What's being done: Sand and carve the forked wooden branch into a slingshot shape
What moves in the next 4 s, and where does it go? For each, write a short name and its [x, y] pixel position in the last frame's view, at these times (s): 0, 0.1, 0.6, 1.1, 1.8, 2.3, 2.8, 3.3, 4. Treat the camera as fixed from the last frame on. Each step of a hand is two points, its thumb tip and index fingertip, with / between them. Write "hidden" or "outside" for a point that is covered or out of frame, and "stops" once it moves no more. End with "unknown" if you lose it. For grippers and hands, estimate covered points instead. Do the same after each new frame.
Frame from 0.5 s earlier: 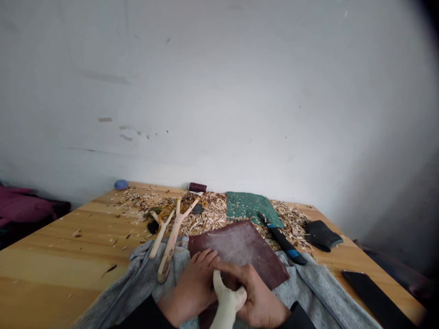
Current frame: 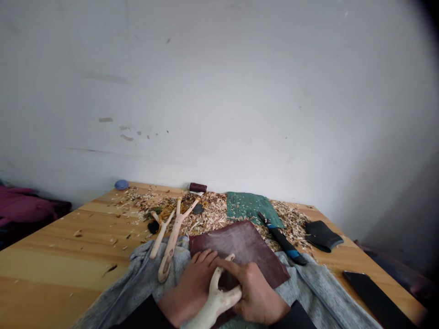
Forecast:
thick pale forked branch: [217, 302] [214, 311] [218, 294] [220, 297] [211, 313] [210, 312] [217, 294] [219, 298] [224, 303]
right hand: [228, 302]/[212, 269] [224, 312]/[207, 279] [231, 296]/[215, 264] [227, 301]/[212, 267] [219, 316]/[208, 282] [221, 313]/[206, 275] [226, 299]/[213, 261] unknown

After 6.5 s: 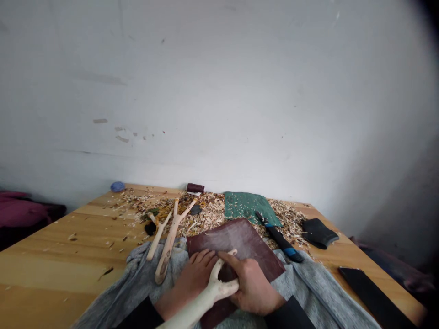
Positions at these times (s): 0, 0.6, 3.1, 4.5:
thick pale forked branch: [214, 290] [218, 291] hidden [207, 312]

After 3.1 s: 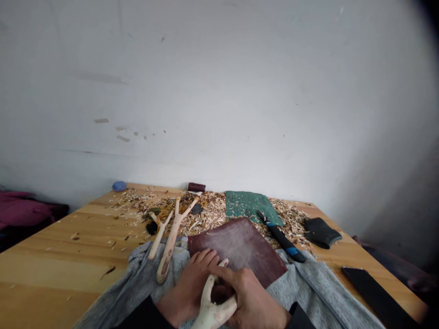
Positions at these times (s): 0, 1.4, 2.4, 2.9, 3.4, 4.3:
thick pale forked branch: hidden [209, 312] [219, 284] [219, 307] [220, 305] [217, 300]

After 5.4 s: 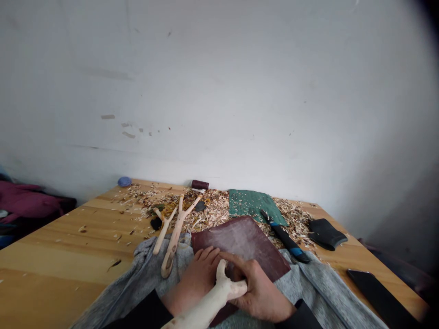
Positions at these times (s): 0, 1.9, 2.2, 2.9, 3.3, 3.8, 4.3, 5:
thick pale forked branch: [224, 288] [219, 298] [221, 290] [218, 291] [219, 309] [221, 288] [222, 284] [229, 270]
right hand: [221, 299]/[215, 261] [219, 311]/[212, 263] [226, 297]/[216, 256] [232, 298]/[217, 257] [221, 322]/[207, 273] [227, 299]/[216, 259] [235, 289]/[222, 255] [239, 275]/[229, 248]

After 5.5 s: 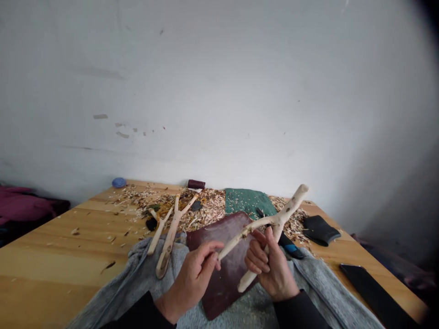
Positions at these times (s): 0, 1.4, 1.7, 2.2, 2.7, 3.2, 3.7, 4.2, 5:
thick pale forked branch: [278, 222] [209, 262] [193, 251] [203, 254] [208, 246] [205, 247] [204, 256] [204, 258] [205, 261]
black and blue utility knife: [284, 240] [284, 240] [273, 229] [278, 224] [266, 222] [258, 234] [241, 247] [244, 250] [246, 251]
left hand: [215, 254]/[222, 248] [224, 269]/[221, 265] [204, 244]/[202, 247] [212, 246]/[215, 229] [206, 225]/[219, 246] [218, 236]/[218, 227] [220, 245]/[219, 238] unknown
right hand: [268, 227]/[253, 235] [233, 278]/[225, 296] [271, 230]/[272, 227] [280, 232]/[284, 221] [259, 221]/[256, 213] [247, 230]/[245, 223] [229, 244]/[233, 241] [226, 247]/[234, 242] [228, 246]/[236, 248]

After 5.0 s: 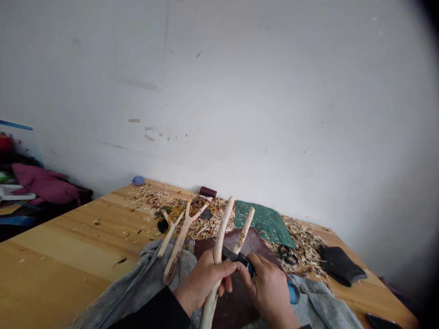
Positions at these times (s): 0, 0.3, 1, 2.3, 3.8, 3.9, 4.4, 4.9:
black and blue utility knife: [259, 273] [261, 273] [264, 269] [260, 271] [256, 275] [257, 275] [279, 259] [258, 273]
left hand: [239, 262]/[234, 272] [236, 255]/[228, 277] [237, 259]/[230, 276] [233, 271]/[229, 268] unknown
right hand: [239, 264]/[247, 267] [239, 263]/[248, 266] [243, 262]/[254, 261] [242, 263]/[247, 258] [240, 263]/[240, 249] [240, 263]/[241, 250] [262, 249]/[267, 246] [241, 264]/[239, 251]

